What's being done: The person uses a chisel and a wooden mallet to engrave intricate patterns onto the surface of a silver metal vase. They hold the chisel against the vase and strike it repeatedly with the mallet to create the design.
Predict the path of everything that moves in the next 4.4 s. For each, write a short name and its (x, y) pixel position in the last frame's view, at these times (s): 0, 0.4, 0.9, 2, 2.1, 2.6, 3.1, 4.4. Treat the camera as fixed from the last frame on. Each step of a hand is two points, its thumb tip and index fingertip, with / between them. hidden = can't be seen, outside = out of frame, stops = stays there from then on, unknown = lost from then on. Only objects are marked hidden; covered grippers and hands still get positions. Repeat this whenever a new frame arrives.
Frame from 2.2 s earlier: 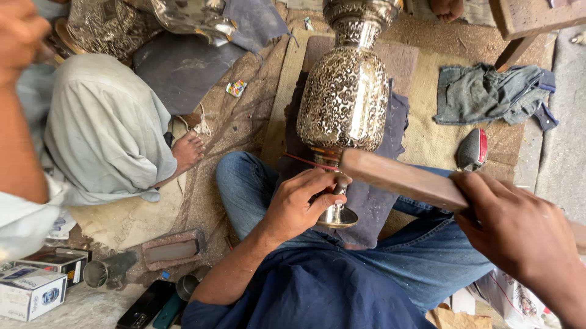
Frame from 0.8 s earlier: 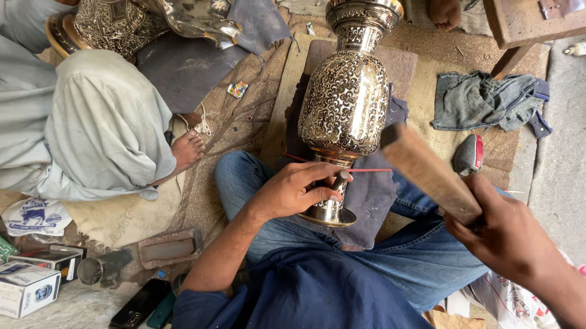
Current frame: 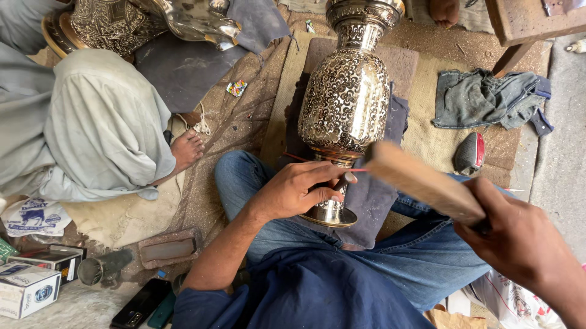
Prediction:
long wooden mallet stick: (449, 195) (464, 195) (512, 220) (485, 188) (465, 207) (468, 194) (466, 214) (439, 201)
small metal chisel: (343, 182) (342, 179) (327, 170) (346, 173) stops
left hand: (340, 198)/(345, 170) (341, 196)/(348, 172) (333, 185)/(341, 162) (341, 195)/(350, 169) (340, 195)/(350, 169) (340, 196)/(351, 171) (340, 197)/(355, 175) (343, 193)/(353, 170)
right hand: (458, 225)/(469, 202) (460, 216)/(465, 197) (431, 218)/(452, 207) (465, 226)/(489, 205) (467, 227)/(485, 201) (467, 228)/(483, 203) (475, 239)/(488, 214) (446, 218)/(453, 205)

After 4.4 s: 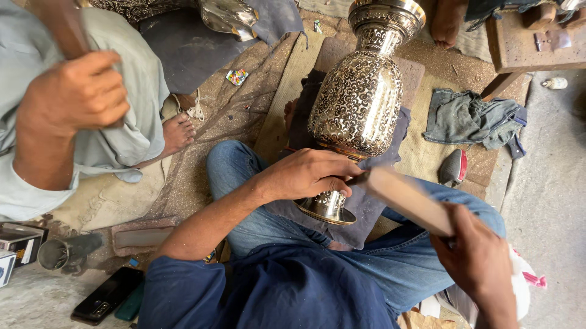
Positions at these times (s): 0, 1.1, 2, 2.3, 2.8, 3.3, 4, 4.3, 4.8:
long wooden mallet stick: (430, 213) (465, 226) (469, 229) (434, 227) (444, 229) (508, 246) (483, 255) (528, 176) (423, 174)
small metal chisel: (356, 179) (361, 183) (360, 184) (361, 184) (363, 187) (365, 184) (317, 165) (308, 174) (305, 180)
left hand: (348, 195)/(360, 175) (350, 198)/(366, 177) (348, 198)/(367, 181) (349, 197)/(368, 179) (349, 197)/(369, 181) (353, 199)/(372, 179) (331, 174)/(325, 164) (326, 180)/(318, 172) (327, 177)/(318, 172)
right hand: (435, 229)/(443, 218) (438, 236)/(454, 221) (436, 249)/(457, 237) (437, 248)/(456, 237) (432, 250)/(454, 237) (430, 237)/(450, 229) (402, 228)/(419, 213) (441, 198)/(454, 167) (444, 185)/(437, 150)

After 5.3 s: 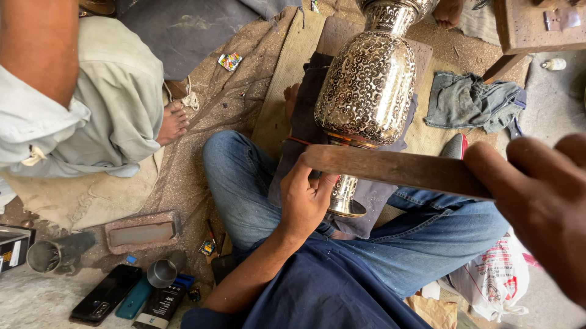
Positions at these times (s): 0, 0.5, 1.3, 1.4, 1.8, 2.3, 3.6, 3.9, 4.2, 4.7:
long wooden mallet stick: (444, 176) (435, 166) (448, 164) (438, 166) (448, 158) (446, 193) (452, 191) (464, 193) (458, 191) (467, 186)
small metal chisel: (314, 175) (317, 178) (321, 171) (319, 178) (319, 173) hidden hidden (325, 172) stops
left hand: (336, 172)/(327, 166) (339, 172)/(331, 161) (341, 169)/(333, 162) (342, 169)/(335, 159) (343, 170)/(334, 165) (340, 174)/(334, 169) (345, 174)/(337, 171) (343, 173)/(334, 164) (348, 174)/(339, 162) (349, 172)/(342, 158)
right hand: (479, 197)/(469, 159) (463, 178)/(455, 148) (477, 166)/(467, 147) (468, 170)/(468, 153) (479, 166)/(473, 141) (478, 197)/(479, 176) (480, 205)/(484, 186) (496, 198)/(481, 158) (480, 201)/(480, 189) (491, 198)/(492, 186)

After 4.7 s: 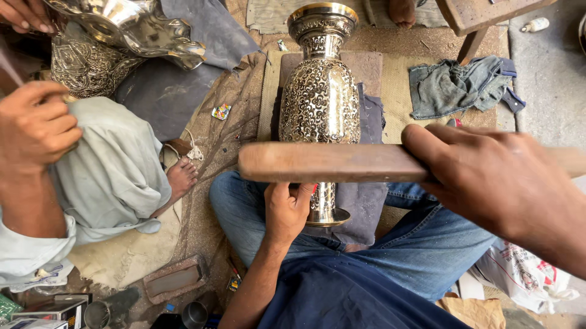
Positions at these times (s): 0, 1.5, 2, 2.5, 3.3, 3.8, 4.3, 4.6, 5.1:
long wooden mallet stick: (407, 163) (447, 176) (445, 213) (438, 231) (438, 227) (434, 224) (437, 219) (440, 211) (407, 206)
small metal chisel: (296, 186) (308, 208) hidden hidden hidden hidden hidden (315, 211) (302, 217)
left hand: (314, 178)/(306, 166) (324, 206)/(315, 199) (327, 209)/(318, 202) (328, 212)/(323, 203) (323, 215)/(325, 202) (327, 212)/(323, 198) (324, 204)/(325, 192) (326, 207)/(320, 197) (321, 206)/(315, 193)
right hand: (429, 167)/(431, 156) (459, 192)/(475, 163) (471, 217)/(471, 181) (461, 242)/(455, 216) (465, 235)/(463, 216) (458, 231)/(456, 210) (455, 226)/(463, 214) (467, 216)/(475, 201) (432, 211)/(435, 197)

